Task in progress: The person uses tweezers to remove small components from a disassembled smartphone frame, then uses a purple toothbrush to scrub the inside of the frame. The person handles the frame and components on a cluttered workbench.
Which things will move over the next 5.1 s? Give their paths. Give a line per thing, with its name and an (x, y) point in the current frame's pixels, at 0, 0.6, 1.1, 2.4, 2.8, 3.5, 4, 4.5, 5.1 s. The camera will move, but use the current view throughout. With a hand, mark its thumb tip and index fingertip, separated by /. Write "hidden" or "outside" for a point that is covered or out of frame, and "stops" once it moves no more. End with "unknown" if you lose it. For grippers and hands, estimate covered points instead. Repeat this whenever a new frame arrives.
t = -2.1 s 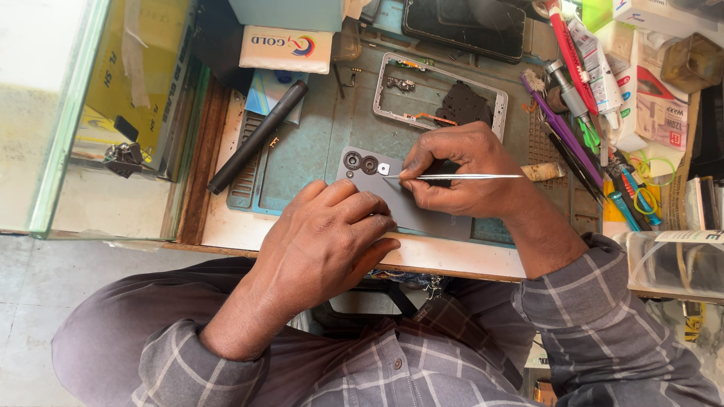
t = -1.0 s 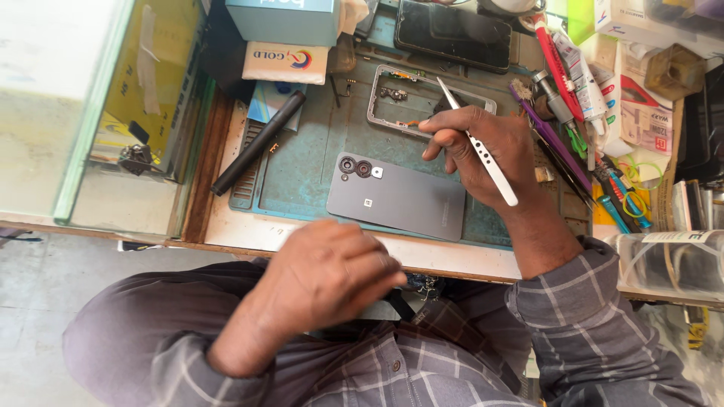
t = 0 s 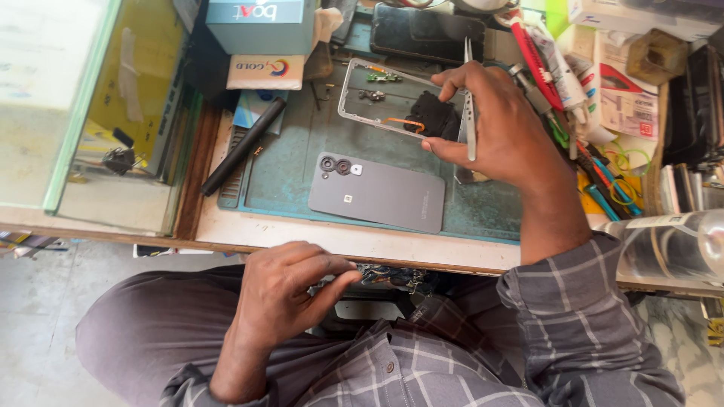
metal tweezers: (469, 102) (414, 175) (419, 171) (446, 123) (396, 158) (384, 174) (383, 140) (384, 123) (387, 121)
silver phone frame: (405, 103) (368, 192) (375, 190) (386, 172) stops
left hand: (355, 275)/(346, 269) (355, 265)/(344, 262) (357, 266)/(345, 263) (405, 322)/(389, 314) (393, 281)/(389, 257) (398, 273)/(386, 211) (395, 275)/(386, 207) (396, 277)/(387, 206) (404, 274)/(384, 200)
right hand: (427, 149)/(450, 98) (400, 239)/(398, 172) (406, 231)/(405, 166) (405, 127)/(396, 105) (355, 169)/(355, 151) (351, 184)/(340, 172) (350, 157)/(341, 147) (354, 132)/(351, 120) (354, 130)/(351, 121)

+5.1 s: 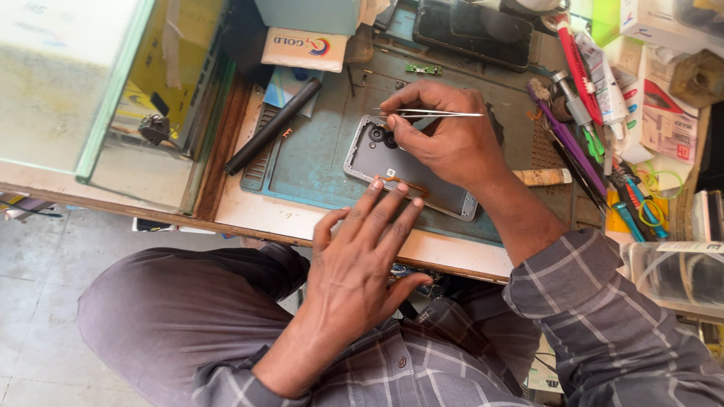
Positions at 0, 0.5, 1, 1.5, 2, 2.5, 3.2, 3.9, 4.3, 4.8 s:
metal tweezers: (428, 113) (429, 120) (437, 116) (429, 117) (425, 115) (440, 109) (561, 146) (557, 191) (559, 209) (550, 214)
left hand: (425, 276)/(415, 197) (417, 206)/(367, 143) (416, 208)/(366, 145) (415, 208)/(367, 145) (416, 208)/(367, 145) (415, 205)/(368, 143) (405, 200)/(369, 150) stops
right hand: (391, 118)/(389, 107) (385, 119)/(386, 111) (391, 113)/(394, 107) (385, 113)/(387, 106) (381, 117)/(382, 108) (391, 113)/(395, 107) (502, 155)/(510, 149) (499, 200)/(506, 190) (496, 212)/(507, 205) (486, 228)/(495, 211)

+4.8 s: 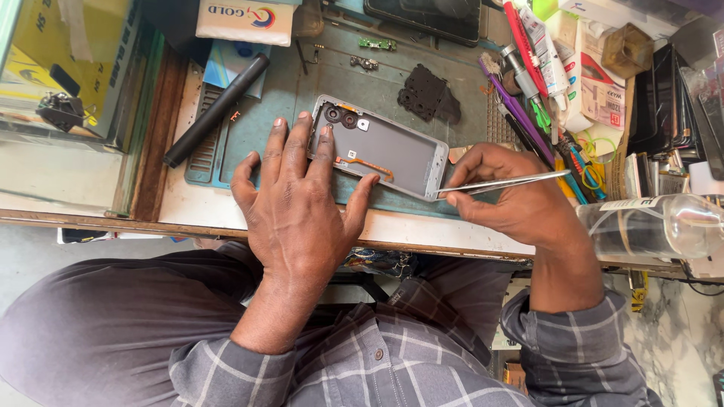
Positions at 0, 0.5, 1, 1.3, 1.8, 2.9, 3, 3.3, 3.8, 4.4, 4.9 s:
metal tweezers: (505, 182) (449, 176) (390, 158) (383, 155) (475, 162) (487, 206) (485, 204) (476, 199) (465, 200) stops
left hand: (370, 177)/(322, 134) (356, 182)/(326, 125) (353, 186)/(267, 98) (349, 189)/(268, 98) (379, 176)/(306, 84) (143, 184)/(123, 154) (139, 175)/(117, 144) (133, 167)/(105, 132) (134, 163)/(101, 122) (131, 170)/(92, 122) (137, 174)/(95, 121)
right hand: (448, 201)/(455, 185) (398, 186)/(407, 172) (344, 166)/(354, 153) (335, 163)/(345, 147) (421, 154)/(437, 147) (437, 175)/(455, 164) (435, 175)/(453, 163) (427, 170)/(446, 157) (417, 174)/(436, 161) stops

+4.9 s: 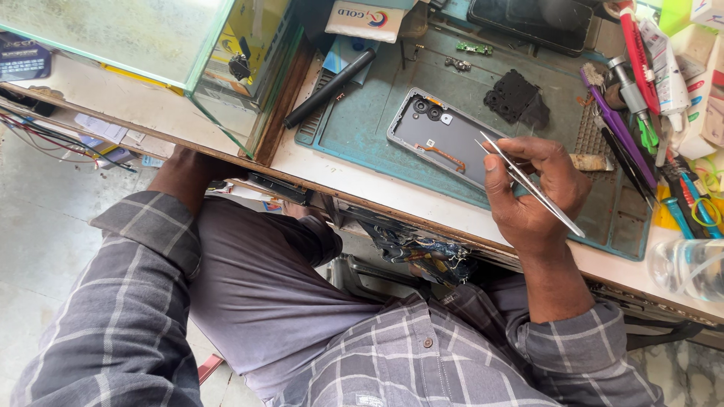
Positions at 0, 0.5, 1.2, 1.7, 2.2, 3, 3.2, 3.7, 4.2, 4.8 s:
metal tweezers: (532, 185) (540, 177) (623, 120) (609, 98) (587, 126) (628, 86) (628, 56) (619, 61) (661, 43) (599, 61)
gray phone back panel: (449, 138) (449, 138) (449, 138) (483, 134) (484, 119) (498, 101) (506, 98) stops
black motherboard cover: (516, 98) (516, 98) (516, 98) (516, 98) (516, 98) (516, 98) (516, 98) (526, 90) (559, 60) (527, 82)
left hand: (260, 149)/(243, 107) (257, 193)/(240, 141) (453, 177)/(480, 111) (473, 186)/(492, 118) (477, 181)/(483, 116) (479, 184)/(487, 117) (476, 184)/(490, 116) (481, 172)/(485, 126) (480, 165)/(485, 124) (481, 120)/(481, 102)
right hand: (488, 155)/(506, 146) (488, 156)/(506, 146) (574, 141)/(578, 129) (556, 154)/(556, 143) (534, 170)/(537, 164) (562, 142)/(559, 128) (560, 122)/(569, 99) (548, 114)/(563, 96) (594, 74)/(599, 69) (547, 100)/(548, 87)

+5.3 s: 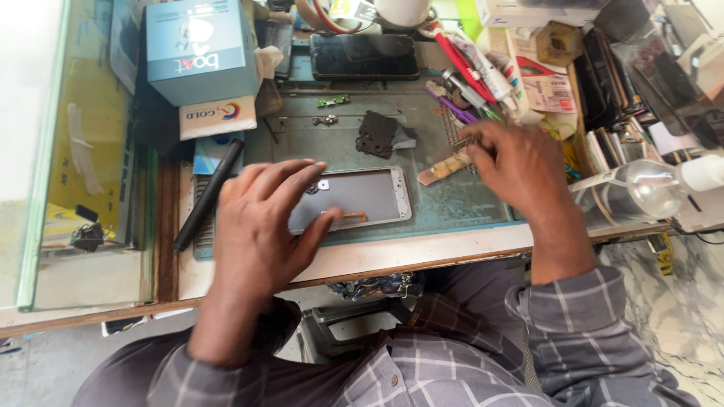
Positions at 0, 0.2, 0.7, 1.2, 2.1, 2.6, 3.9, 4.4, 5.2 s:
silver phone frame: (345, 199) (345, 199) (345, 199) (345, 199) (336, 205) (343, 207) (355, 249) (368, 255) (346, 220)
gray phone back panel: (347, 198) (347, 198) (347, 198) (347, 198) (335, 212) (344, 213) (352, 214) (348, 184) (341, 133)
purple toothbrush: (458, 111) (458, 111) (458, 111) (467, 124) (429, 180) (415, 179) (365, 195) (408, 153) (339, 191)
left hand: (333, 210)/(316, 165) (322, 237)/(289, 166) (317, 240)/(288, 166) (320, 239)/(288, 161) (319, 259)/(291, 180) (320, 264)/(301, 183) (310, 306)/(302, 210) (321, 311)/(316, 214) (328, 279)/(272, 156)
right hand: (463, 149)/(466, 132) (460, 161)/(477, 145) (534, 123)/(534, 112) (477, 126)/(476, 116) (418, 187)/(415, 173) (398, 189)/(408, 174) (382, 228)/(371, 185) (399, 138)/(405, 129) (391, 165)/(380, 148)

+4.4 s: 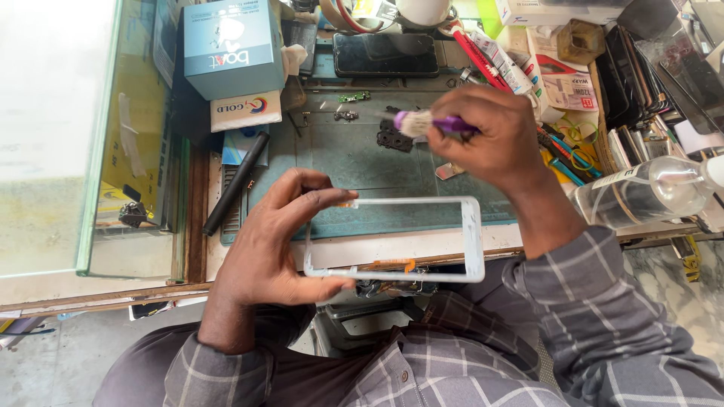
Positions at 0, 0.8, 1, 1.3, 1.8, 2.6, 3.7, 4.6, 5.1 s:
silver phone frame: (394, 239) (371, 206) (368, 206) (365, 207) (372, 216) stops
gray phone back panel: (377, 171) (374, 121) stops
purple toothbrush: (447, 124) (407, 144) (379, 175) (358, 224) (368, 181) (372, 199) (373, 185) (403, 177) (398, 186)
left hand: (350, 286)/(347, 196) (355, 259)/(310, 138) (361, 257)/(287, 130) (358, 267)/(283, 130) (360, 268)/(282, 130) (363, 270)/(289, 130) (364, 275)/(291, 133) (366, 270)/(311, 142) (345, 270)/(323, 186)
right hand: (426, 128)/(432, 119) (418, 153)/(408, 136) (382, 188)/(376, 163) (365, 230)/(362, 205) (371, 199)/(381, 181) (374, 214)/(378, 192) (380, 197)/(386, 175) (412, 190)/(415, 171) (403, 197)/(397, 179)

